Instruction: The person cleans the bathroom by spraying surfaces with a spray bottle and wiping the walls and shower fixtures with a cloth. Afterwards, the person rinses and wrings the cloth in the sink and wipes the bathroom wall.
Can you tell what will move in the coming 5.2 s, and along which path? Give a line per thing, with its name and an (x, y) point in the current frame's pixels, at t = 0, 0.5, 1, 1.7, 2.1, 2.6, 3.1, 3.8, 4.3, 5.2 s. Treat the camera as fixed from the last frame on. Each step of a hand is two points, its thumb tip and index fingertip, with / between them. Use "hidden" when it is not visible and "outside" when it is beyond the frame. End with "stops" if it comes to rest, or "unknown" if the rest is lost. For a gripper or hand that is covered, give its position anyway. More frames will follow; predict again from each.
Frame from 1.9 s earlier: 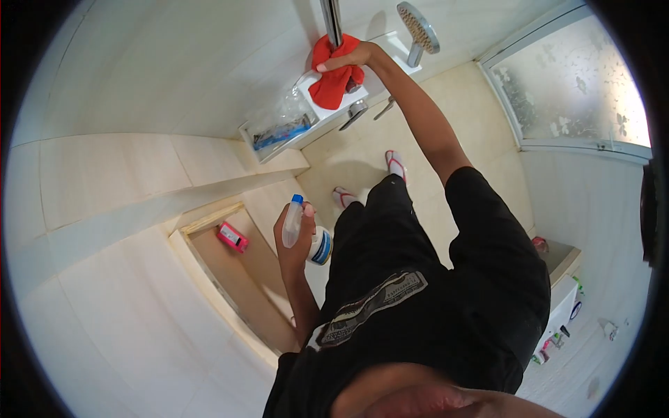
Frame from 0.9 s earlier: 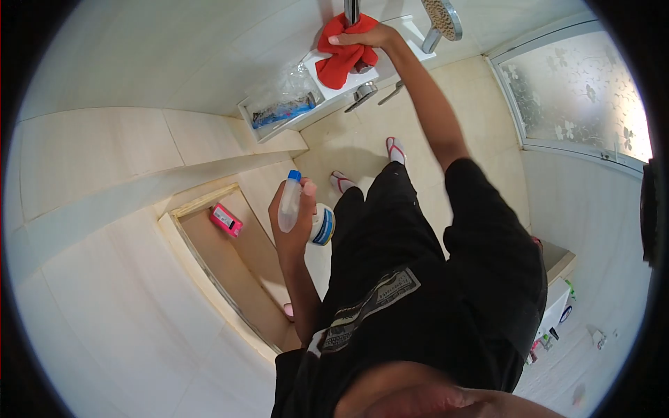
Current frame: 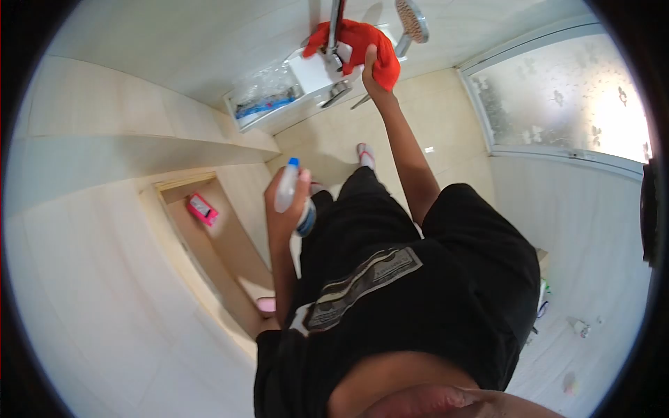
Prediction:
red cloth: (361, 46) (491, 103) (498, 105) (477, 93) (471, 92) (464, 94) (358, 67) (345, 57) (337, 47) (342, 46)
white spray bottle with blue nozzle: (297, 205) (309, 181) (343, 144) (357, 109) (350, 101) (356, 99) (338, 158) (328, 178) (323, 183) (309, 190)
left hand: (306, 175)/(305, 179) (318, 142)/(315, 146) (362, 107)/(335, 87) (376, 68)/(353, 61) (350, 54)/(346, 65) (353, 53)/(349, 61) (323, 119)/(321, 122) (318, 144)/(316, 147) (311, 148)/(310, 151) (313, 154)/(302, 153)
right hand: (370, 44)/(366, 34) (438, 129)/(461, 101) (480, 125)/(484, 98) (476, 105)/(473, 83) (474, 101)/(468, 81) (470, 100)/(463, 81) (357, 53)/(348, 64) (314, 36)/(323, 40) (332, 24)/(332, 31) (321, 25)/(327, 32)

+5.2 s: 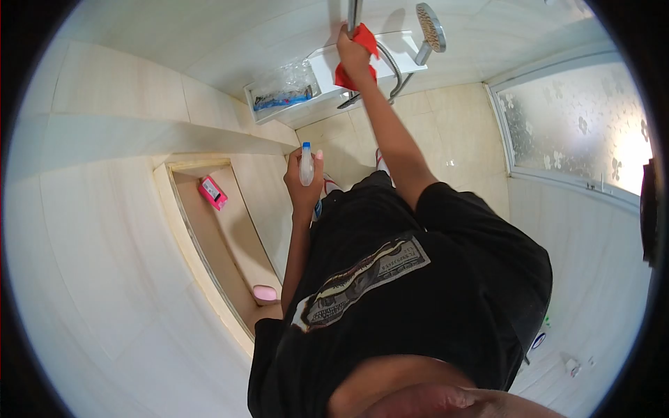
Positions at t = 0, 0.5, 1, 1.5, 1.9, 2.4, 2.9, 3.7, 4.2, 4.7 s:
red cloth: (361, 50) (385, 96) (405, 99) (365, 69) outside (368, 1) (367, 1) (490, 154) (523, 197) (498, 252)
white spray bottle with blue nozzle: (311, 188) (308, 177) (318, 175) (328, 181) (324, 176) (328, 161) (311, 166) (325, 173) (433, 167) (508, 162)
left hand: (319, 154)/(309, 152) (326, 146)/(315, 140) (334, 144)/(325, 142) (337, 149)/(328, 146) (328, 143)/(319, 139) (337, 127)/(329, 129) (310, 133)/(304, 131) (349, 149)/(344, 143) (451, 169)/(459, 157) (519, 170)/(524, 168)
right hand: (341, 28)/(348, 35) (394, 89)/(387, 75) (393, 102)/(394, 81) (347, 76)/(350, 58) outside outside outside (483, 154)/(490, 145) (531, 201)/(534, 196) (499, 265)/(503, 260)

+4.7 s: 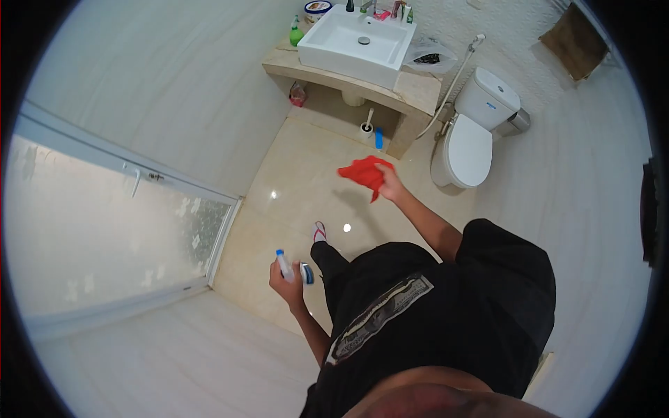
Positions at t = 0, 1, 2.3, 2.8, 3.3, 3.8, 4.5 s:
red cloth: (366, 173) (401, 223) (370, 262) (433, 97) (358, 21) (374, 20) (368, 25)
white spray bottle with blue nozzle: (297, 271) (354, 125) (364, 130) hidden hidden hidden hidden
left hand: (295, 260)/(283, 253) (355, 123)/(354, 117) (347, 152)/(344, 153) (387, 124)/(385, 133) (354, 13)/(364, 15) (369, 14)/(375, 12) (375, 24)/(378, 27)
right hand: (377, 161)/(366, 158) (418, 233)/(415, 230) (366, 275)/(370, 271) (445, 105)/(437, 102) outside/(379, 7) (390, 1)/(395, 2) (383, 26)/(374, 22)

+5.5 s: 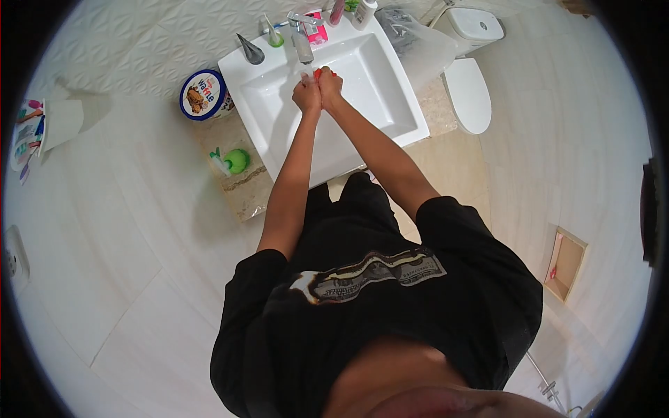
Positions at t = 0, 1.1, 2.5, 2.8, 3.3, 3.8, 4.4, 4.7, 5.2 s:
red cloth: (318, 77) (319, 98) (321, 118) (322, 125) (321, 82) (333, 114) (347, 141) (335, 91) (333, 106)
left hand: (306, 73)/(312, 83) (264, 94)/(274, 94) (302, 154)/(304, 148) (298, 159)/(298, 153) (275, 83)/(273, 79) (304, 148)/(305, 147) (307, 144)/(305, 141) (291, 101)/(292, 97) (309, 142)/(311, 138)
right hand: (322, 67)/(315, 75) (360, 75)/(361, 65) (352, 134)/(352, 129) (360, 137)/(362, 132) (373, 54)/(377, 52) (371, 123)/(369, 121) (384, 106)/(382, 104) (387, 54)/(382, 50) (369, 111)/(367, 108)

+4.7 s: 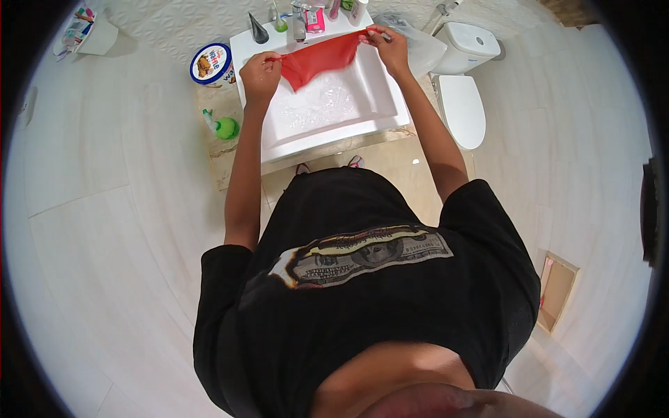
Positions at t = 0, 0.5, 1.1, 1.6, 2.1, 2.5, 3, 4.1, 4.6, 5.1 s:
red cloth: (319, 59) (322, 86) (322, 93) (324, 91) (325, 91) (320, 88) (320, 84) (321, 86) stops
left hand: (278, 60)/(280, 57) (295, 116)/(296, 113) (300, 120)/(297, 112) (310, 80)/(298, 66) (295, 68)/(284, 63) (281, 66)/(274, 69) (309, 80)/(297, 67) (314, 94)/(307, 81) (290, 111)/(287, 107) (296, 132)/(297, 126)
right hand: (370, 33)/(366, 30) (356, 97)/(354, 94) (343, 100)/(340, 99) (332, 84)/(326, 76) (334, 70)/(332, 55) (325, 68)/(320, 55) (326, 70)/(323, 58) (326, 87)/(323, 72) (347, 93)/(353, 88) (361, 113)/(358, 109)

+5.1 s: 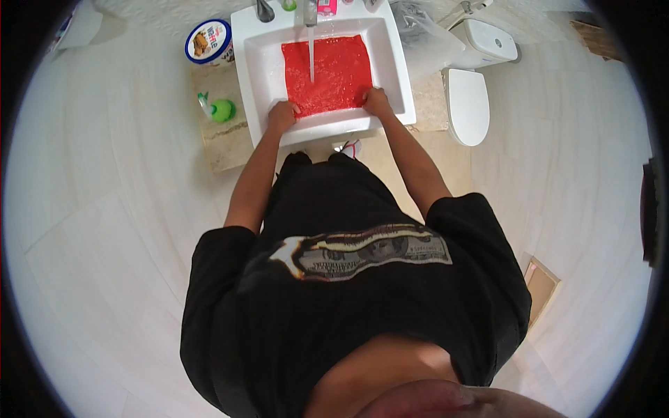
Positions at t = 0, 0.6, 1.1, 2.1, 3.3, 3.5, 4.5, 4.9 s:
left hand: (296, 119)/(297, 112) (292, 115)/(292, 113) (290, 96)/(293, 94) (288, 84)/(287, 82) (289, 91)/(283, 91) (290, 92)/(283, 93) (289, 96)/(289, 95) (287, 94)/(293, 91)
right hand: (366, 102)/(363, 98) (363, 91)/(364, 87) (367, 86)/(367, 86) (374, 80)/(370, 79) (367, 80)/(371, 82) stops

